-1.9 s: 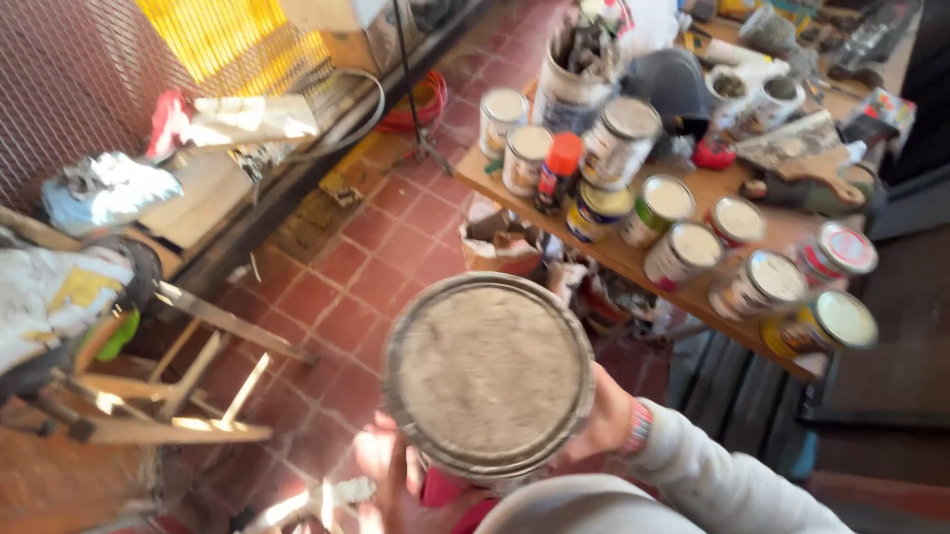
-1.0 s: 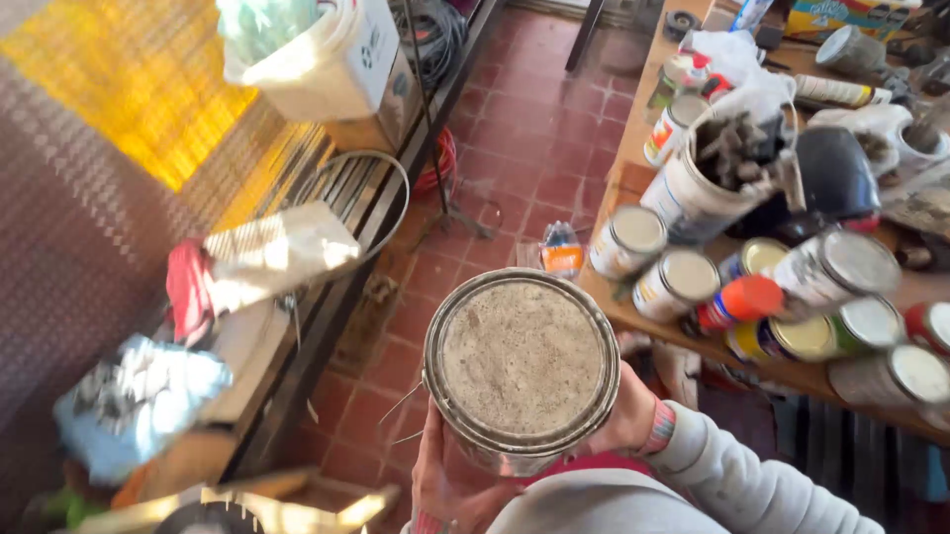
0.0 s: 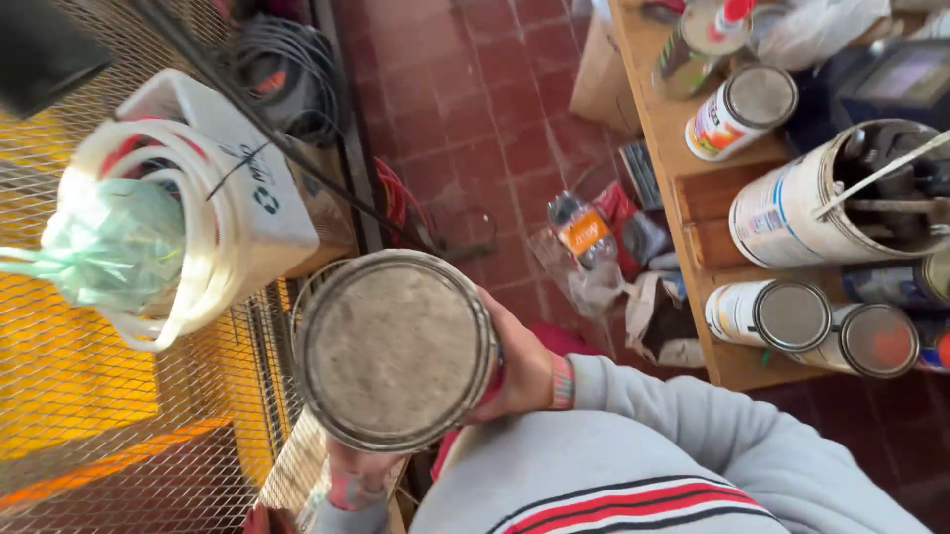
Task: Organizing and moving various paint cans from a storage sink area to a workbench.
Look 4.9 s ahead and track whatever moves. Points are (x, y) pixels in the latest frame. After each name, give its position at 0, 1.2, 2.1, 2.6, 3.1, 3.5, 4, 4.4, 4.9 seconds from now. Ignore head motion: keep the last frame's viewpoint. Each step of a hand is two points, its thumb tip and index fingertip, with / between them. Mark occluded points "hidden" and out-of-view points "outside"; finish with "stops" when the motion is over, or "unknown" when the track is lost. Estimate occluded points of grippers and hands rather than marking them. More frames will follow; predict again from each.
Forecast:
large paint can with dusty lid: (396, 350) outside outside outside outside outside stops
left hand: (335, 381)/(389, 353) outside outside outside outside outside outside outside outside
right hand: (468, 434)/(464, 288) (601, 42)/outside (603, 4)/outside (622, 1)/outside outside (625, 49)/(658, 61) (606, 55)/(628, 57) stops

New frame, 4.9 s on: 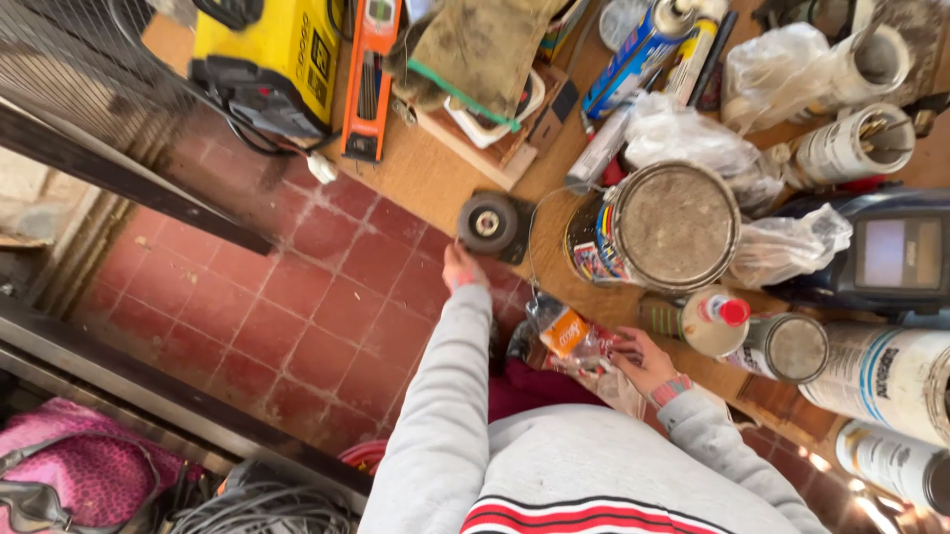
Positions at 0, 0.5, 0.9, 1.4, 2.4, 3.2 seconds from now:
gray wheel on black square plate: (490, 224) (450, 253) (449, 122) (508, 26) outside outside
left hand: (455, 240)/(459, 243) (408, 266)/(416, 258) (390, 145)/(400, 138) (435, 65)/(448, 83) (499, 152)/(503, 136) (471, 251)/(481, 254)
right hand: (611, 357)/(615, 328) (615, 346)/(612, 320) (586, 334)/(579, 314) (501, 256)/(501, 243) (537, 311)/(542, 303) (589, 302)/(616, 304)

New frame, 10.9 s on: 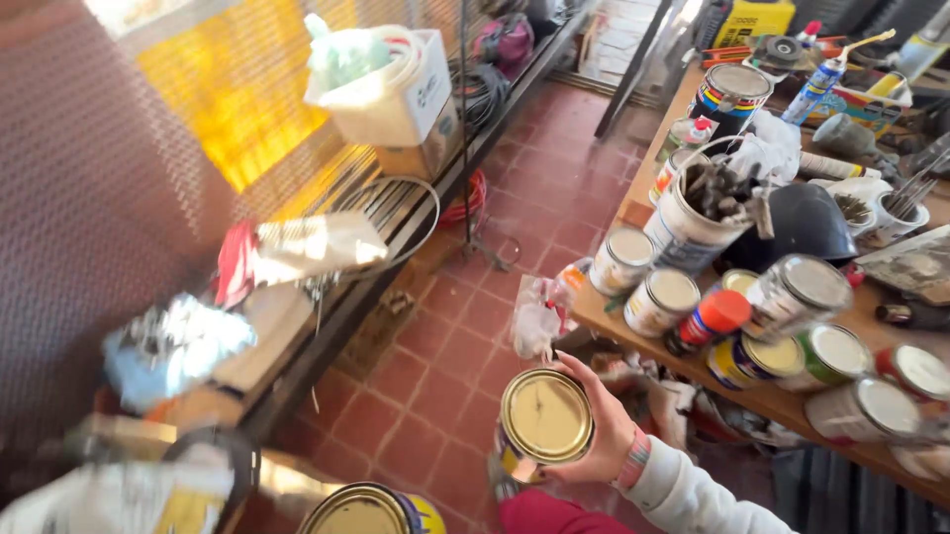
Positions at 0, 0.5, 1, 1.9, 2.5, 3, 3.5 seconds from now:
blue can with gold lid: hidden hidden (415, 141) (554, 74) (652, 68) (710, 86) (718, 93)
yellow and blue can with gold lid: (543, 423) (506, 198) (522, 123) (607, 134) (736, 26) (780, 15) (783, 21)
right hand: (548, 473)/(564, 355) (498, 233)/(527, 162) (501, 144)/(553, 103) (585, 141)/(645, 128) (713, 33)/(786, 9) (758, 20)/(830, 3) (760, 23)/(831, 14)

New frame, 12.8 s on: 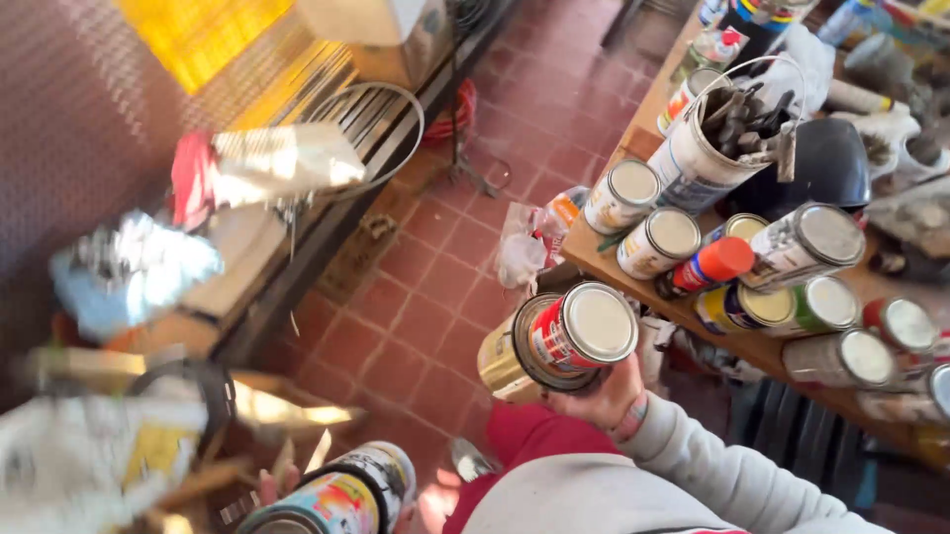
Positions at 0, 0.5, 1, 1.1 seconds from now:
stack of red can and tan can: (558, 341) (503, 112) (537, 11) outside
right hand: (548, 395)/(561, 332) (485, 141)/(524, 91) (509, 28)/outside (525, 13)/outside

